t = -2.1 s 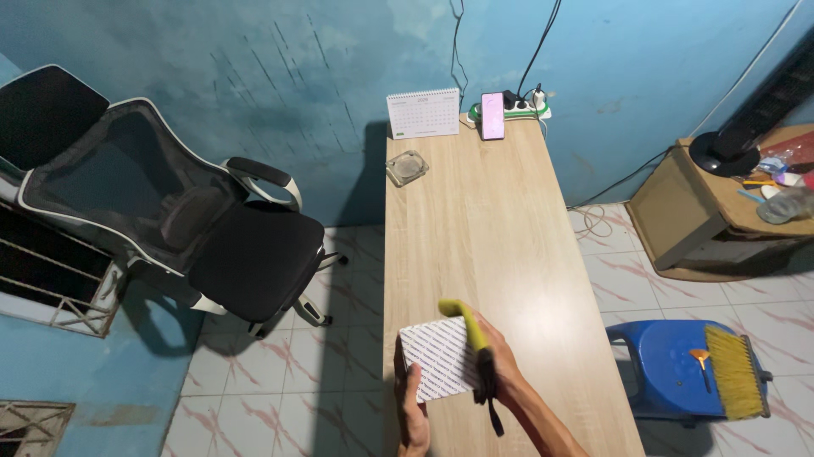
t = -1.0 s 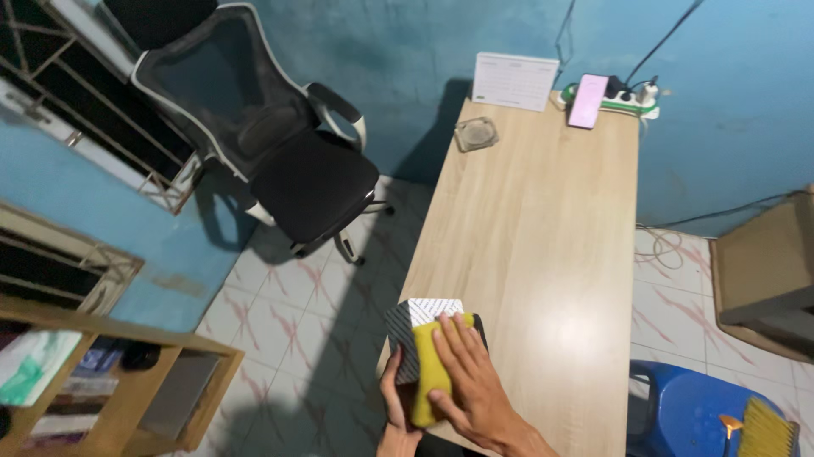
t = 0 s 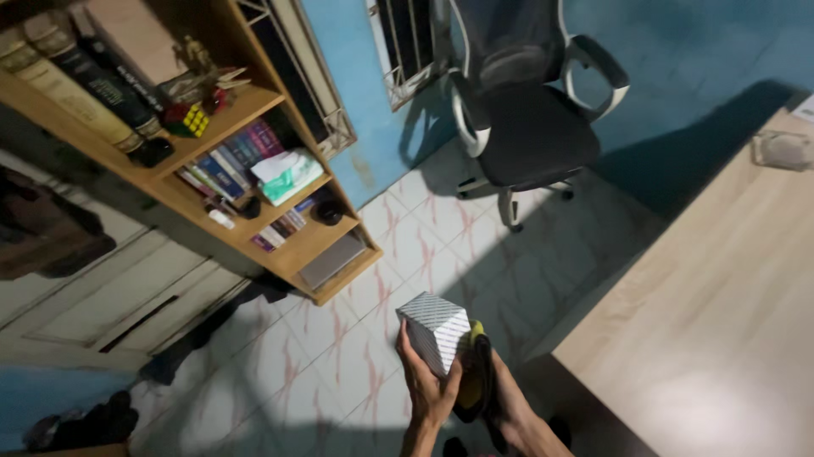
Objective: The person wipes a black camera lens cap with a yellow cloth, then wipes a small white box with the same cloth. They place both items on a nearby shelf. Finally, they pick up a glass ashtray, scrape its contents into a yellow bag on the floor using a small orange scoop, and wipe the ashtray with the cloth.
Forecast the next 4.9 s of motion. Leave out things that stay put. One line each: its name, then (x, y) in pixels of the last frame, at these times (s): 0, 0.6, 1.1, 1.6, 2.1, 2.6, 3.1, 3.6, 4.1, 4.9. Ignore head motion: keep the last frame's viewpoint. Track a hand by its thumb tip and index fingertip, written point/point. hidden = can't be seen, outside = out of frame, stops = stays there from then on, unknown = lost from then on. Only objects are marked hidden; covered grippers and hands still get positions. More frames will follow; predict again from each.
small white patterned box: (434, 330) (361, 259) (327, 239) (318, 230) (345, 217) (344, 211) (350, 207) hidden hidden hidden
yellow cloth with black trim: (474, 371) (410, 281) (377, 264) (378, 273) (401, 297) (398, 284) (404, 326) (482, 410) outside (713, 379)
left hand: (457, 354)/(403, 319) (403, 308)/(360, 264) (327, 279)/(330, 278) (314, 240)/(309, 249) (340, 216)/(339, 224) (337, 212)/(334, 217) (394, 304)/(402, 327) (481, 398)/(483, 398) (576, 425)/(577, 424) (680, 344)/(681, 339)
right hand: (492, 346)/(462, 356) (399, 294)/(404, 286) (379, 267)/(381, 280) (381, 276)/(376, 280) (400, 308)/(394, 314) (399, 293)/(391, 299) (411, 339)/(404, 328) (479, 419)/(481, 410) outside (710, 399)/(707, 395)

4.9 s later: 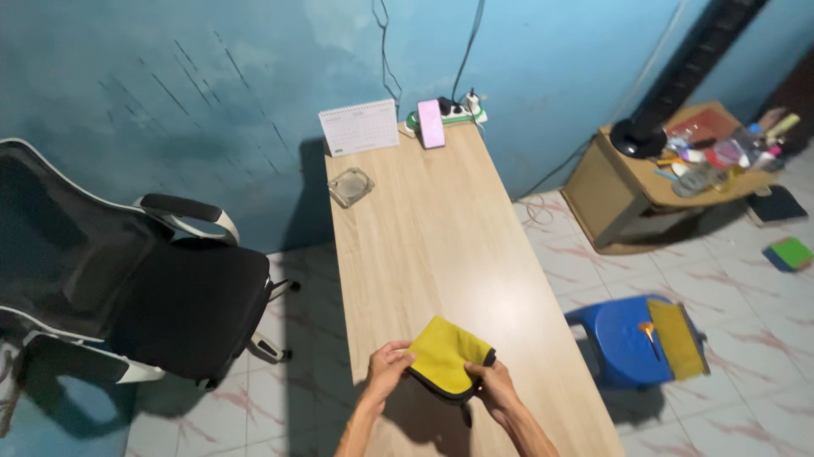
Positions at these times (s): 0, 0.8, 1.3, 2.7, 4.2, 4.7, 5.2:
yellow cloth with black trim: (449, 357) (430, 308) (437, 318) (413, 278) (413, 278) hidden hidden
square glass ashtray: (351, 187) (338, 173) (361, 188) (627, 274) outside outside hidden
small orange fan brush: (650, 336) (650, 336) (650, 336) (650, 336) (586, 323) outside outside
left hand: (412, 356)/(410, 346) (358, 208)/(325, 175) (372, 222)/(342, 188) (575, 297)/(586, 309) outside outside unknown
right hand: (466, 364)/(464, 359) (449, 324)/(451, 319) (456, 336)/(461, 329) (643, 286)/(617, 290) (614, 335)/(605, 332) outside outside

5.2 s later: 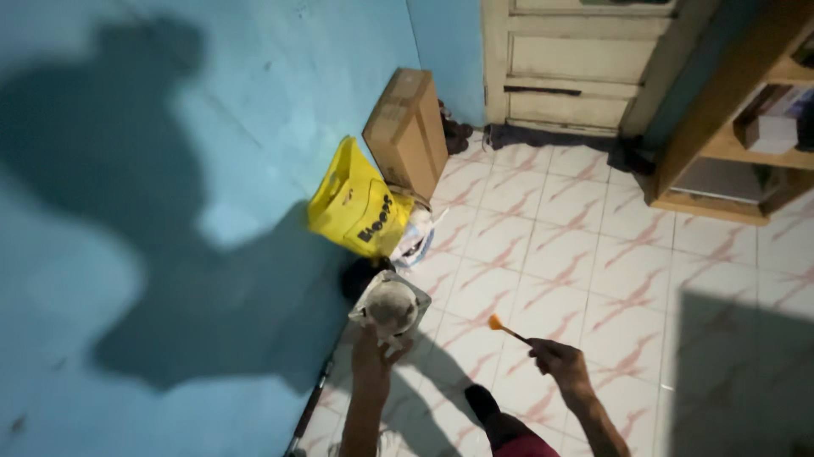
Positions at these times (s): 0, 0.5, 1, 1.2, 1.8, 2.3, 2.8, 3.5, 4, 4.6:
square glass ashtray: (389, 306) (348, 227) (339, 203) (334, 195) (358, 199) (353, 201) (358, 198) (354, 211) (353, 214) (355, 219)
small orange fan brush: (504, 329) (437, 259) (358, 205) (356, 201) (357, 199) (366, 200) (357, 205) (365, 198) (356, 201) (365, 197)
left hand: (369, 323)/(379, 312) (330, 232)/(340, 228) (327, 206)/(328, 207) (331, 197)/(327, 194) (353, 194)/(352, 194) (350, 196)/(348, 184) (354, 196)/(355, 184) (353, 201)/(353, 199) (353, 206)/(358, 195) (358, 205)/(357, 195)
right hand: (539, 343)/(531, 344) (460, 273)/(460, 268) (376, 218)/(380, 217) (368, 209)/(372, 210) (366, 206)/(368, 209) (368, 207)/(370, 209) (365, 211)/(367, 214) (362, 209)/(363, 210) (363, 207)/(362, 210) (370, 205)/(369, 208)

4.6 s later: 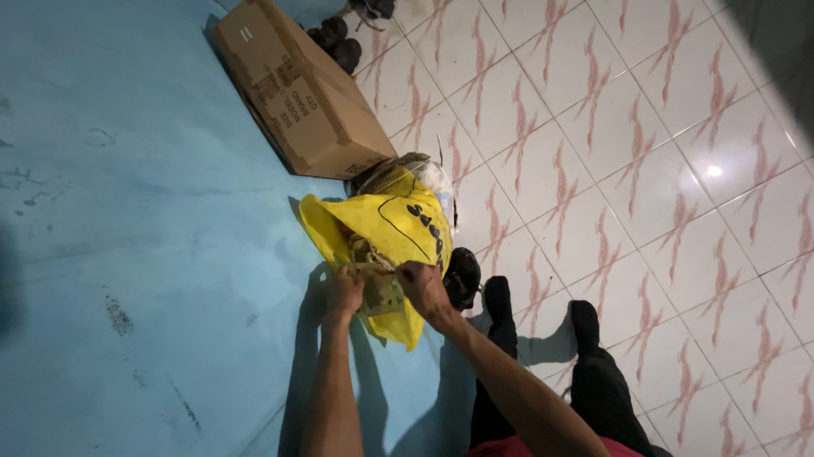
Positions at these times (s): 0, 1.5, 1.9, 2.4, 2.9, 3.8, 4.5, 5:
square glass ashtray: (378, 287) (372, 277) (374, 279) (373, 277) (368, 277) (367, 274) (353, 269) (380, 267)
small orange fan brush: (388, 272) (388, 286) (398, 279) (397, 282) (384, 276) (386, 289) (403, 280) (450, 290)
left hand: (365, 272)/(347, 260) (365, 272)/(348, 259) (363, 270)/(343, 256) (363, 270)/(341, 255) (364, 268)/(345, 254) (356, 268)/(340, 256) (341, 264)/(322, 256) (366, 275)/(339, 262)
right hand: (400, 272)/(400, 274) (403, 279)/(405, 282) (407, 275)/(410, 277) (406, 276)/(407, 279) (400, 272)/(399, 272) (399, 285)/(400, 285) (438, 286)/(435, 286) (495, 301)/(488, 292)

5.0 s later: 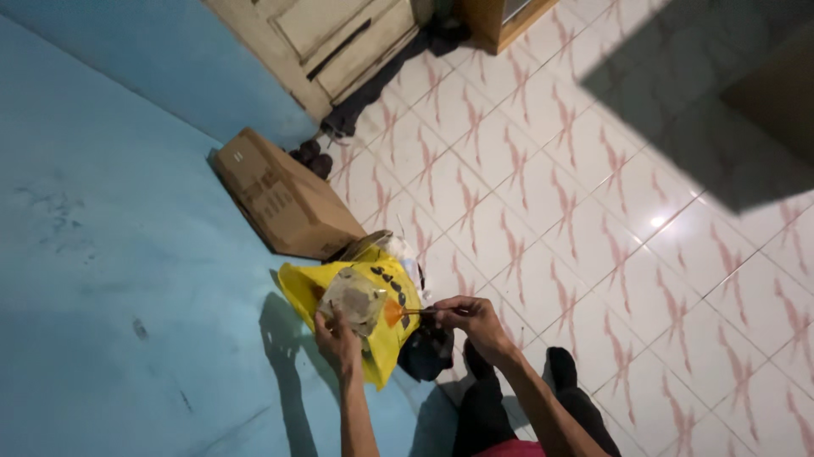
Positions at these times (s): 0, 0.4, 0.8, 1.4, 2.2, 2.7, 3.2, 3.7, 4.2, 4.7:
square glass ashtray: (352, 302) (381, 273) (376, 297) (323, 344) (322, 334) (325, 338) (330, 331) (378, 291) (676, 233) outside
small orange fan brush: (404, 311) (441, 307) (410, 290) (353, 325) (326, 324) (329, 318) (340, 329) (458, 289) outside outside
left hand: (340, 308)/(320, 302) (364, 295)/(347, 285) (369, 311)/(353, 297) (316, 344)/(300, 336) (316, 335)/(298, 333) (318, 340)/(299, 340) (318, 341)/(296, 342) (362, 307)/(350, 303) (648, 231)/(632, 216) outside
right hand: (440, 316)/(435, 310) (469, 311)/(469, 306) (437, 291)/(435, 286) (366, 326)/(365, 324) (342, 322)/(344, 320) (345, 319)/(348, 315) (367, 326)/(367, 326) (492, 304)/(483, 300) (796, 312)/(788, 302) outside

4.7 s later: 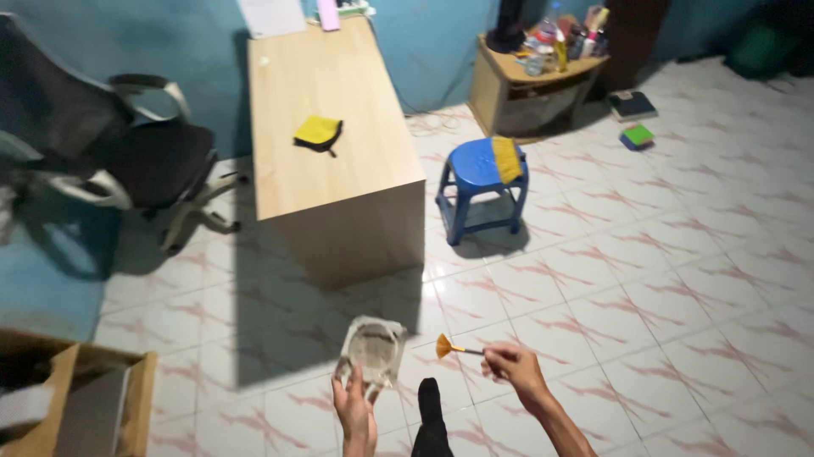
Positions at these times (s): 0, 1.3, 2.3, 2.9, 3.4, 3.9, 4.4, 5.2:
yellow cloth with black trim: (318, 132) (318, 132) (320, 159) (344, 169) (309, 136) (315, 153) (293, 128) (308, 146)
square glass ashtray: (371, 353) (374, 197) (297, 219) (299, 211) (315, 191) (303, 172) (306, 188) (303, 183)
small orange fan brush: (454, 348) (477, 162) (455, 170) stops
left hand: (355, 367)/(350, 360) (366, 199)/(354, 203) (271, 226)/(276, 232) (274, 215)/(281, 214) (303, 183)/(297, 194) (314, 166)/(303, 174) (306, 181)/(312, 184) (316, 178)/(299, 180)
right hand: (490, 356)/(486, 354) (482, 193)/(483, 194) (338, 199)/(322, 185) (377, 182)/(370, 188) (336, 165)/(323, 174) (338, 191)/(327, 206) (320, 179)/(318, 172) (335, 189)/(320, 201)

